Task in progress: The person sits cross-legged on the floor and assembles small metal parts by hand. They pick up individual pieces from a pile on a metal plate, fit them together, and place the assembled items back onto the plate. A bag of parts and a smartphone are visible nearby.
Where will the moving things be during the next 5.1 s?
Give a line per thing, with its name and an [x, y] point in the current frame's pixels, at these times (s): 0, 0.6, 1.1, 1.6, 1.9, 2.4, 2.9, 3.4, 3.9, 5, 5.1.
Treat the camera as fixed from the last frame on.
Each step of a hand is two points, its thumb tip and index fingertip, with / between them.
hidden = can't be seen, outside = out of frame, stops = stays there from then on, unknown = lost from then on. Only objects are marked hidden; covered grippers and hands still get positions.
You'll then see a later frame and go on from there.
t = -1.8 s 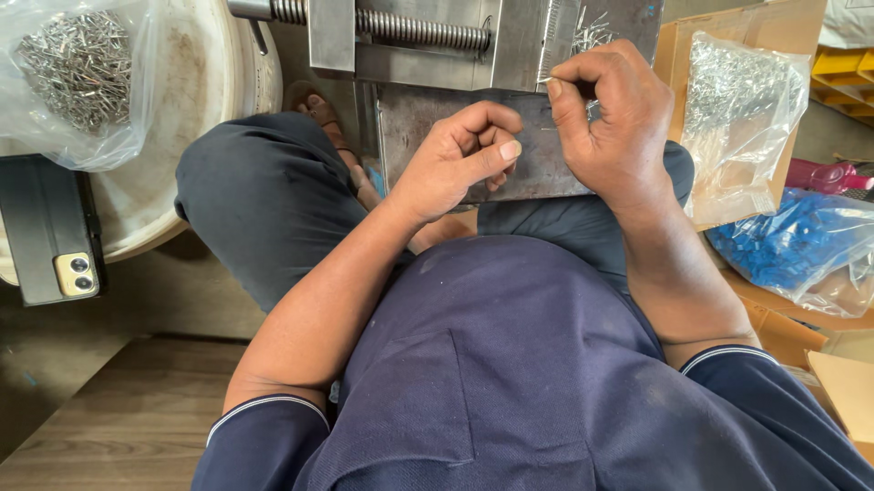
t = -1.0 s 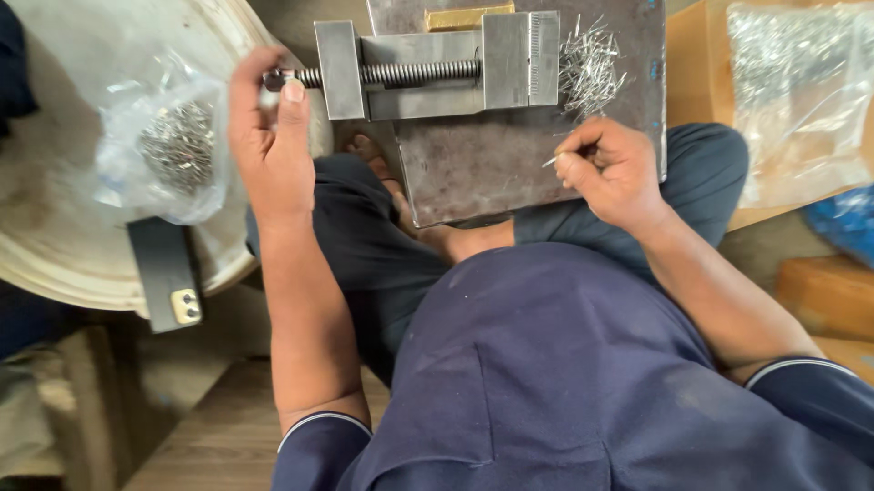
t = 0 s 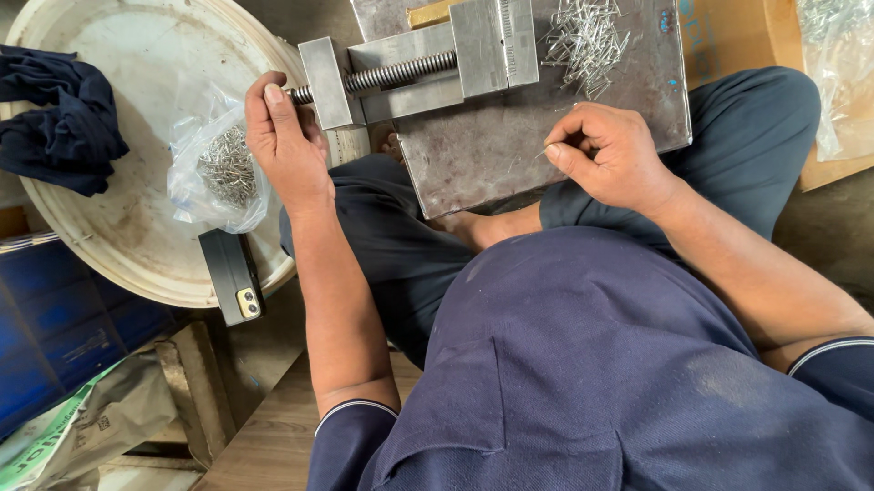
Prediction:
steel vise screw handle: [292, 95] [303, 99] [309, 103] [306, 101] [315, 104] [304, 110] [291, 117] stops
small metal pin: [541, 153] [533, 108] [505, 81] [503, 80] [496, 90] [561, 106] [544, 131] [526, 158] [508, 165] hidden hidden
left hand: [271, 88]/[287, 75] [275, 93]/[287, 85] [281, 98]/[300, 106] [278, 101]/[295, 95] [286, 98]/[302, 105] [279, 102]/[280, 108] [294, 138]/[259, 127] [512, 168]/[516, 160] [498, 155]/[499, 174] [511, 164]/[507, 127] [510, 164]/[506, 126]
right hand: [552, 148]/[556, 144] [547, 103]/[557, 106] [520, 75]/[525, 77] [521, 75]/[523, 76] [513, 87]/[511, 86] [587, 110]/[585, 104] [569, 127]/[576, 126] [542, 159]/[541, 165] [518, 165]/[523, 158] [568, 54]/[552, 45] [588, 53]/[571, 31]

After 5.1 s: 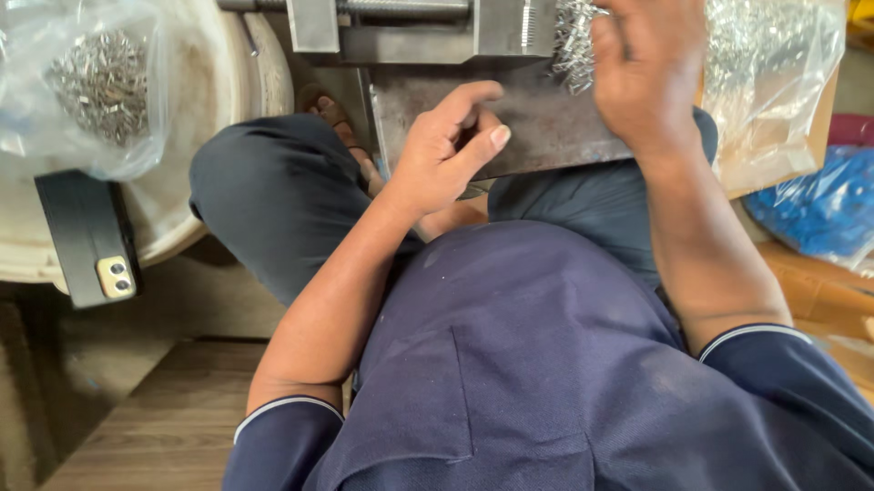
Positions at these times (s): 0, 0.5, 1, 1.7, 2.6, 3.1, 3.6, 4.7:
small metal pin: hidden hidden hidden [565, 101] [538, 111] [539, 109] [522, 113] [528, 44]
left hand: [502, 136]/[501, 96] [495, 130]/[499, 88] [493, 125]/[495, 85] [502, 136]/[502, 95] [499, 133]/[501, 98] [522, 132]/[514, 104] [523, 127]/[503, 131] [519, 135]/[514, 59]
right hand: [601, 37]/[594, 9] [520, 107]/[545, 46] [543, 155]/[560, 106] [565, 110]/[571, 99] [557, 114]/[561, 107] [549, 96]/[558, 103] [534, 107]/[542, 107] [548, 50]/[548, 39]

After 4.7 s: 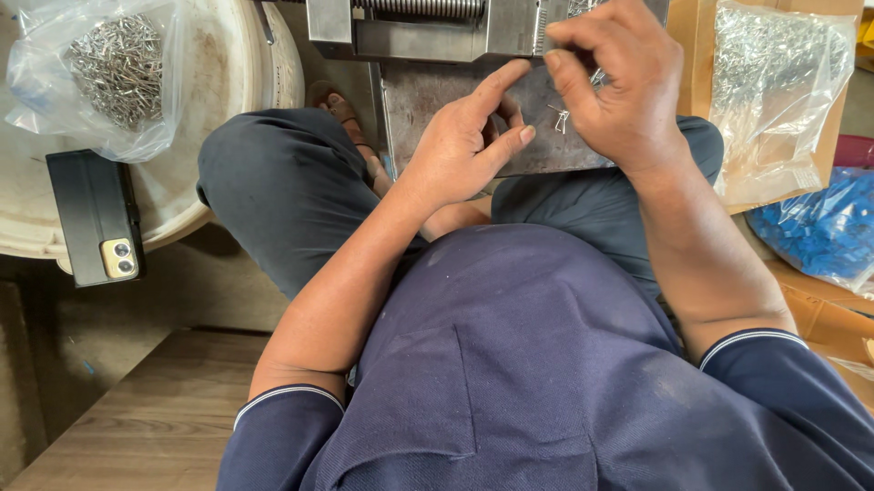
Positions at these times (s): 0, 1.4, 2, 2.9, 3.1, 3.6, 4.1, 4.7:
small metal pin: hidden [558, 111] [535, 123] [544, 44] [544, 43] [541, 46] hidden hidden
left hand: [529, 136]/[527, 60] [530, 135]/[528, 111] [526, 130]/[517, 139] [529, 137]/[526, 61] [530, 138]/[527, 59] [529, 138]/[527, 60] [529, 138]/[526, 104] [534, 137]/[533, 105]
right hand: [562, 52]/[562, 41] [565, 130]/[571, 129] [546, 122]/[546, 119] [564, 43]/[564, 41] [561, 42]/[561, 40] [558, 44]/[557, 38] [588, 102]/[591, 97] [573, 107]/[578, 108]

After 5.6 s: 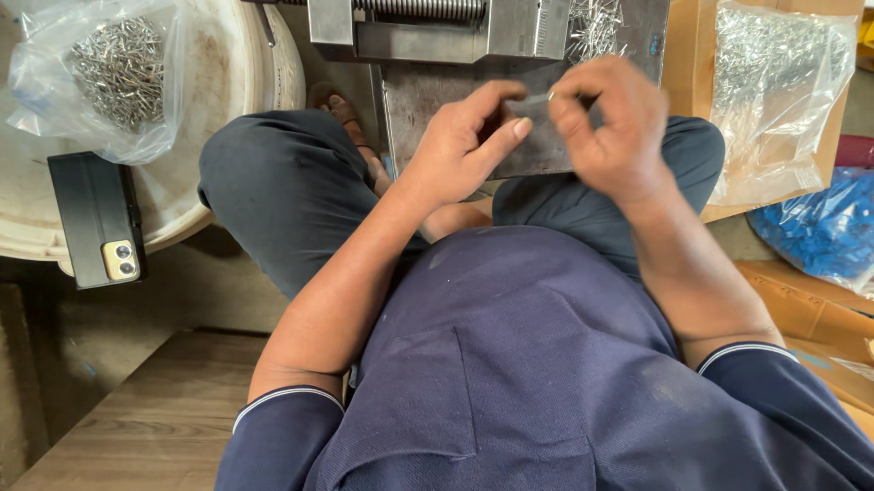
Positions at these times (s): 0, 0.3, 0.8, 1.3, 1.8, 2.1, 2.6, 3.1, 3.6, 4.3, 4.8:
steel vise screw handle: [262, 11] [262, 11] [262, 11] [262, 11] [262, 11] [262, 11] [262, 11] outside outside outside outside
small metal pin: [545, 97] [539, 57] [536, 61] hidden hidden hidden hidden hidden hidden hidden hidden
left hand: [524, 127]/[522, 95] [528, 124]/[531, 76] [532, 133]/[536, 70] [533, 135]/[533, 66] [533, 125]/[531, 76] [537, 112]/[531, 78] [508, 116]/[503, 97] outside outside outside outside
right hand: [552, 95]/[560, 96] [563, 59]/[567, 60] [554, 65]/[556, 63] [581, 74]/[588, 74] [578, 136]/[585, 125] [580, 139]/[588, 123] [586, 132]/[591, 116] [589, 124]/[593, 117] [588, 128]/[592, 121] [591, 129]/[595, 118] [484, 100]/[497, 12]

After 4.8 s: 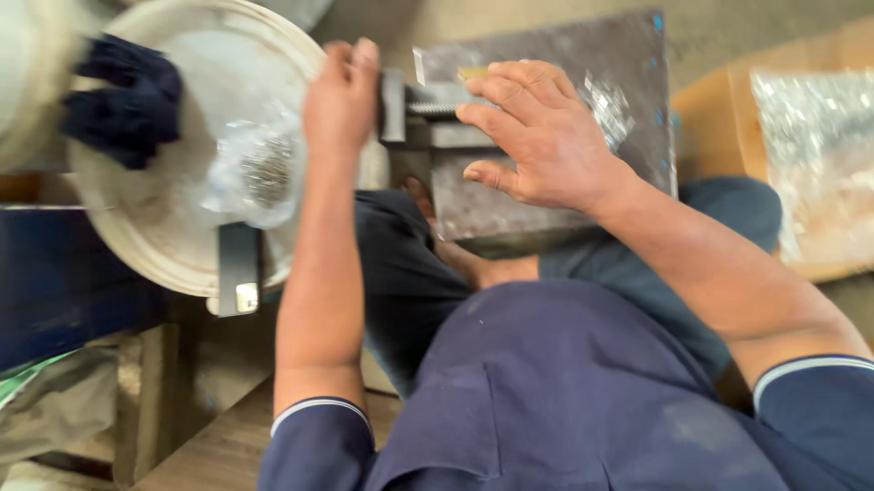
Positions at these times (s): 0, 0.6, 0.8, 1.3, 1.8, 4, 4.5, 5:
steel vise screw handle: [355, 97] [352, 82] [352, 78] [357, 89] [367, 96] [348, 112] stops
brass bar: [472, 74] [472, 74] [472, 74] [472, 74] hidden [548, 74] [545, 90] hidden
left hand: [369, 47]/[354, 54] [368, 38]/[365, 70] [369, 40]/[361, 71] [364, 57]/[361, 76] [391, 71]/[347, 42] [522, 156]/[511, 76] [523, 155]/[512, 74] [522, 151]/[510, 85]
right hand: [480, 171]/[482, 113] [480, 142]/[479, 84] [476, 132]/[471, 78] [464, 135]/[460, 78] [462, 86]/[468, 64] [572, 25]/[566, 69] [551, 48]/[553, 83] [560, 69]/[557, 111]

